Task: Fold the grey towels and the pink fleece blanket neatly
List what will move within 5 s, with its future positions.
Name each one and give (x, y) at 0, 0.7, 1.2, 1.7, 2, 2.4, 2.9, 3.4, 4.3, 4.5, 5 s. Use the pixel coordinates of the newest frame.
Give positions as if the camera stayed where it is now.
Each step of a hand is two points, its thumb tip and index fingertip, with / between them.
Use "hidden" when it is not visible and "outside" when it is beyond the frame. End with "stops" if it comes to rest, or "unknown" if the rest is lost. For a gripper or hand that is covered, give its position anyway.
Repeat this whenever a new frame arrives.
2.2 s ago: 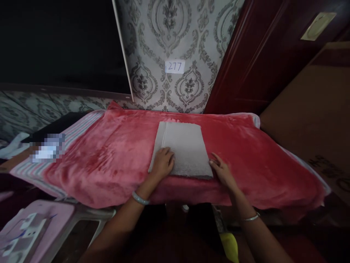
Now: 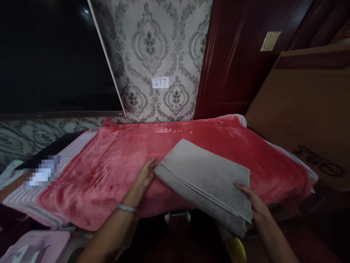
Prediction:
folded grey towel: (207, 180) (196, 166) (176, 158) stops
left hand: (158, 158)/(158, 161) (166, 148)/(165, 141) (150, 158)/(148, 152) (150, 158)/(149, 153) (149, 157)/(148, 154) (167, 146)/(164, 137) (168, 150)/(162, 143) (162, 147)/(157, 141) (159, 152)/(153, 145) (153, 156)/(149, 149) (150, 160)/(149, 153)
right hand: (232, 187)/(232, 185) (222, 161)/(219, 157) (200, 156)/(199, 152) (200, 162)/(199, 156) (203, 154)/(204, 144) (184, 147)/(185, 140) (182, 152)/(182, 144) (183, 151)/(182, 144) (183, 151)/(183, 143) (182, 152)/(182, 144) (189, 187)/(184, 171)

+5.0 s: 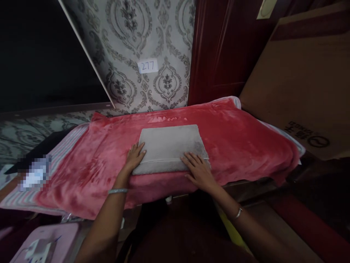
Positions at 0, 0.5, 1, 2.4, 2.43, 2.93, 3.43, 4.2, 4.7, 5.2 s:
left hand: (145, 151)/(143, 144) (140, 157)/(138, 150) (140, 152)/(138, 147) (138, 157)/(144, 152) (138, 157)/(144, 152) (137, 157)/(144, 151) (135, 148)/(137, 145) (141, 135)/(141, 137) (154, 131)/(151, 124) (158, 135)/(155, 130)
right hand: (185, 172)/(180, 158) (181, 170)/(177, 157) (162, 172)/(157, 155) (205, 168)/(199, 149) (205, 168)/(200, 149) (207, 163)/(203, 145) (204, 140)/(201, 136) (189, 130)/(188, 130) (170, 127)/(172, 119) (171, 131)/(173, 126)

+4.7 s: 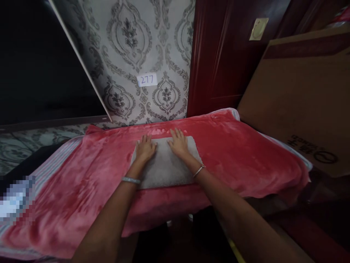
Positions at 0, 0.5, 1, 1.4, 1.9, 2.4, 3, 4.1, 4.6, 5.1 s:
folded grey towel: (166, 161) (166, 161) (166, 161) (166, 161) (166, 161) (166, 161) (166, 161) (165, 158) (175, 164) (175, 162)
left hand: (154, 146)/(150, 138) (158, 150)/(155, 144) (166, 149)/(164, 143) (166, 149)/(161, 143) (144, 155)/(142, 149) (174, 168)/(172, 157) (141, 169)/(136, 161) (139, 149)/(139, 149) (148, 162)/(146, 163) unknown
right hand: (170, 142)/(172, 132) (172, 145)/(173, 139) (180, 146)/(178, 141) (180, 147)/(179, 141) (180, 147)/(178, 141) (181, 154)/(179, 146) (180, 160)/(179, 151) (191, 146)/(190, 144) (197, 148)/(197, 147) (199, 152)/(196, 151)

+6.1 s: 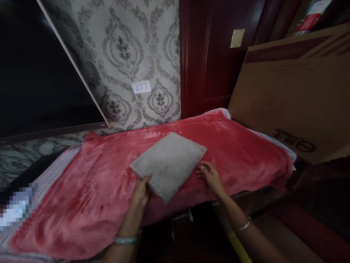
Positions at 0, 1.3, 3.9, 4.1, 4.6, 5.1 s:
folded grey towel: (169, 163) (173, 172) (168, 157) (193, 160) hidden outside
left hand: (153, 173)/(150, 169) (143, 160)/(149, 162) (158, 143)/(161, 140) (177, 138)/(179, 131) outside unknown
right hand: (200, 164)/(199, 162) (197, 173)/(196, 171) (195, 163)/(196, 154) (239, 167)/(236, 155) unknown

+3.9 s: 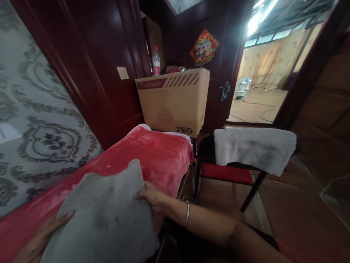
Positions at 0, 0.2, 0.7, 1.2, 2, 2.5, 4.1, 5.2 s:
folded grey towel: (101, 219) (130, 199) (256, 124) (252, 138) (258, 136) (258, 136) hidden hidden
left hand: (75, 213)/(81, 203) (103, 186)/(104, 176) (219, 113)/(215, 107) unknown
right hand: (134, 199)/(133, 188) (164, 177)/(159, 168) (280, 115)/(276, 108) (280, 123)/(278, 115) (270, 126)/(268, 112) (258, 135)/(253, 120) (182, 184)/(172, 176) (137, 209)/(132, 202)

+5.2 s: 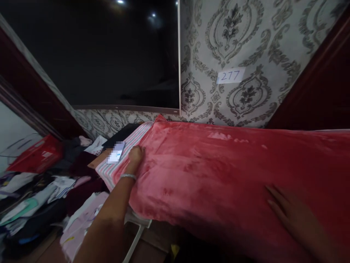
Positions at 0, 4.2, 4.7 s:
left hand: (143, 148)/(140, 149) (147, 147)/(145, 145) (147, 149)/(147, 147)
right hand: (270, 200)/(265, 186) (229, 169)/(224, 163) (213, 162)/(211, 163)

